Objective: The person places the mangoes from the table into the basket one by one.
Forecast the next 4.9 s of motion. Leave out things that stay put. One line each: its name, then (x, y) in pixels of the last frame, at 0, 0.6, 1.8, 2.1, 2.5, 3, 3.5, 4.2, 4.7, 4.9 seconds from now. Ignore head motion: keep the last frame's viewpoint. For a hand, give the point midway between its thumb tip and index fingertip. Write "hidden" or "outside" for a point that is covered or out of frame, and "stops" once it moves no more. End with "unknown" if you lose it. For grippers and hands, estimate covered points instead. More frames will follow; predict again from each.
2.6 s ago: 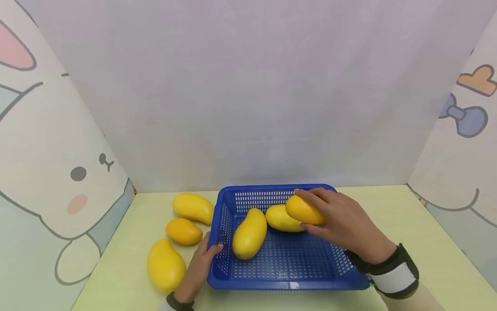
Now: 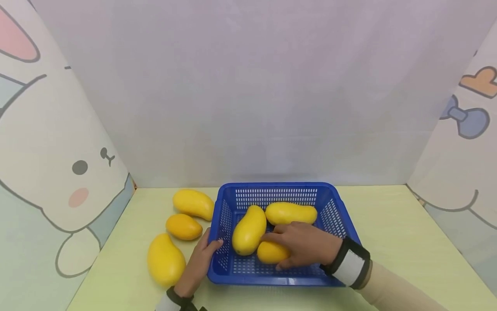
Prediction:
orange-yellow oval mango: (278, 251) (278, 254) (272, 259) (270, 259) (269, 259) (268, 262) stops
right hand: (272, 254) (271, 257) (265, 261) (262, 261) (261, 259) (261, 261) (260, 260) stops

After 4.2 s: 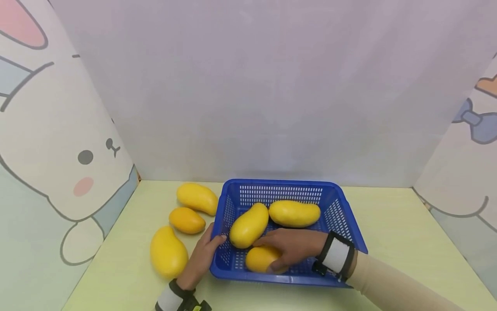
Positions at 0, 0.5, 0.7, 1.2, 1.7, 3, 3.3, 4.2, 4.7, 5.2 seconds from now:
right hand: (263, 256) (263, 256) (263, 255) (268, 246) (277, 236) (333, 211) (341, 211) (352, 204) stops

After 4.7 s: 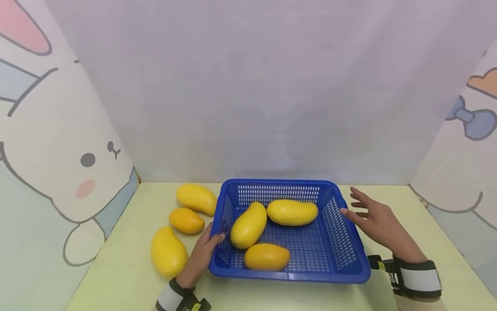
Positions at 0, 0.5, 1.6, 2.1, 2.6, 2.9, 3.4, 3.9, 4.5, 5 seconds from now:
left hand: (226, 225) (226, 225) (226, 224) (226, 224) (226, 224) (222, 223) (218, 223) (213, 229) (209, 239) (202, 248)
right hand: (349, 199) (346, 201) (339, 203) stops

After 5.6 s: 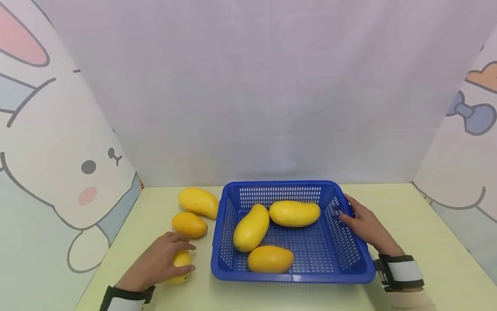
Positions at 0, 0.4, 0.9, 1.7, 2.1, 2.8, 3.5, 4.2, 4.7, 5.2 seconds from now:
large yellow mango: (174, 259) (176, 259) (177, 257) (177, 258) (178, 253) (178, 243) (178, 240) (187, 241) (192, 244) (199, 244)
left hand: (198, 258) (195, 253) (191, 255) (190, 258) (190, 251) (190, 238) (190, 235) (199, 237) (205, 239) (211, 240)

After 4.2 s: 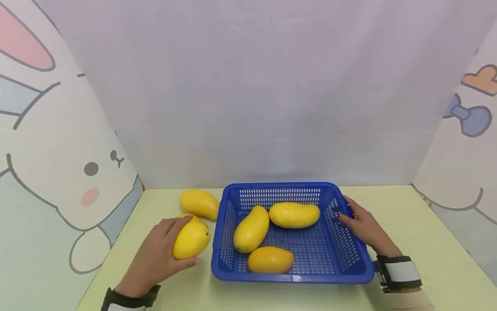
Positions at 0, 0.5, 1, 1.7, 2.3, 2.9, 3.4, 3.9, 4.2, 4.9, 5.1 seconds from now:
large yellow mango: (188, 241) (193, 243) (200, 243) (212, 236) (241, 228) (259, 219) (267, 219) (287, 223) (298, 226) (306, 232) (308, 236)
left hand: (200, 238) (205, 240) (212, 240) (224, 233) (252, 225) (271, 219) (279, 219) (298, 223) (309, 226) (317, 232) (319, 236)

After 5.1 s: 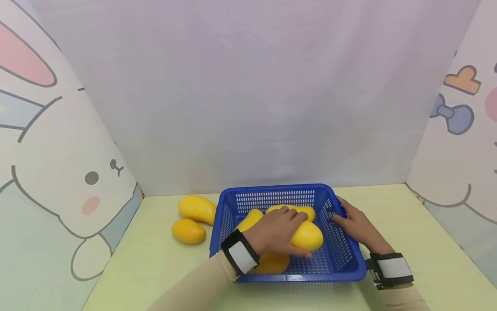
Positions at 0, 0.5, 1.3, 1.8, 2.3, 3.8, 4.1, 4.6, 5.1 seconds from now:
large yellow mango: (302, 236) (307, 242) (310, 248) (311, 250) stops
left hand: (312, 235) (318, 244) (321, 251) stops

